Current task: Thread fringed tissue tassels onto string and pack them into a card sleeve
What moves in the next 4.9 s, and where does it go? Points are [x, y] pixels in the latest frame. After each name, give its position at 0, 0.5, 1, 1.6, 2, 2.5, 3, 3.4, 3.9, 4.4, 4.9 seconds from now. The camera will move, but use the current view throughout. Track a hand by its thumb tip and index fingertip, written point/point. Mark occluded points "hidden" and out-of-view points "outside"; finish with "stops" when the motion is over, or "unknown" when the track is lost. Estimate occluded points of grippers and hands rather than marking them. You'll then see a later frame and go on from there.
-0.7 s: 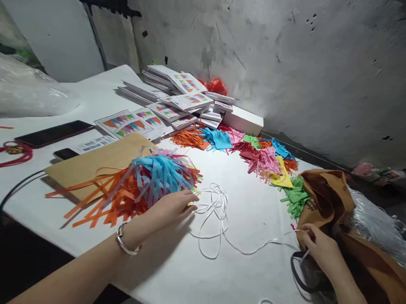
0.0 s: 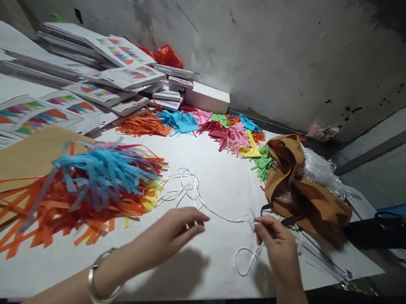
white string: [193, 193] [190, 195] [185, 200] stops
metal needle: hidden [213, 229] [207, 224] [205, 244] [205, 253] [208, 231] [204, 241] [203, 236] [208, 251] [209, 261] [211, 255]
left hand: [204, 225]/[209, 224] [215, 221]/[215, 228] [211, 217]/[212, 230] [208, 231]/[212, 239] [213, 237]/[209, 254] [209, 230]/[204, 238] [211, 232]/[208, 242] [209, 231]/[207, 239] [211, 241]/[207, 250] [215, 244]/[209, 254] [212, 241]/[210, 249]
right hand: [256, 222]/[255, 222] [219, 249]/[216, 241] [222, 231]/[216, 235] [218, 241]/[214, 246] [218, 246]/[213, 246] [223, 249]/[220, 250] [224, 241]/[221, 242] [220, 247]/[220, 245] [211, 283]/[212, 284] [222, 244]/[219, 251] [223, 243]/[221, 253]

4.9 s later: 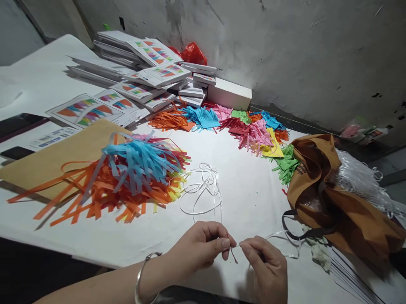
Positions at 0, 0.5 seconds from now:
metal needle: [233, 254] [228, 238]
left hand: [235, 240]/[231, 247] [231, 227]/[226, 236]
right hand: [244, 243]/[241, 253] [238, 253]/[235, 265]

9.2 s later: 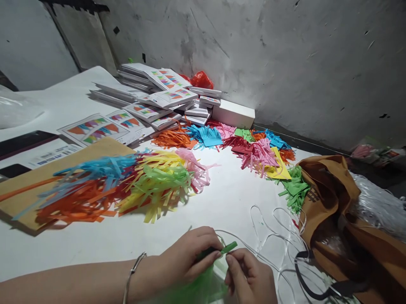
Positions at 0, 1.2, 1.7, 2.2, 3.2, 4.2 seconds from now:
white string: hidden hidden hidden [287, 242] [261, 251] [290, 245]
green tissue tassel: [204, 280] outside stops
pink tissue tassel: [195, 169] [191, 174] [188, 138] [216, 215] [222, 225] [234, 246]
left hand: [220, 253]/[222, 259] [203, 171]/[203, 175] [204, 119]/[203, 118] [237, 225]/[240, 231] [225, 227]/[230, 221] [247, 245]/[253, 236]

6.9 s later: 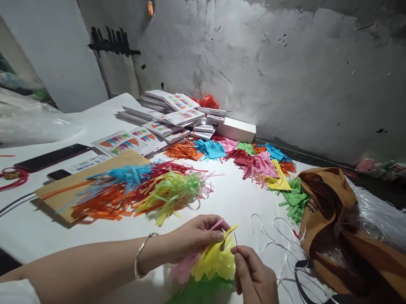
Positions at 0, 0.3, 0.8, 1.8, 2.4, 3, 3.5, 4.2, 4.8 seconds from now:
metal needle: hidden [236, 240] [237, 242] [242, 238] [239, 239] [232, 243] [229, 246] [227, 248] [229, 249]
pink tissue tassel: [190, 260] [192, 264] [192, 266] [192, 262] [191, 261] [192, 251] stops
yellow tissue tassel: [214, 260] [218, 260] [218, 260] [220, 271] [220, 270] [214, 272] [214, 274] [213, 269] [213, 270]
left hand: [228, 237]/[229, 235] [228, 239]/[231, 241] [228, 241]/[231, 242] [233, 259]/[224, 259] [231, 260]/[224, 259] [215, 262]/[213, 266] [220, 255]/[218, 264] [222, 242]/[218, 250] [221, 246]/[218, 255]

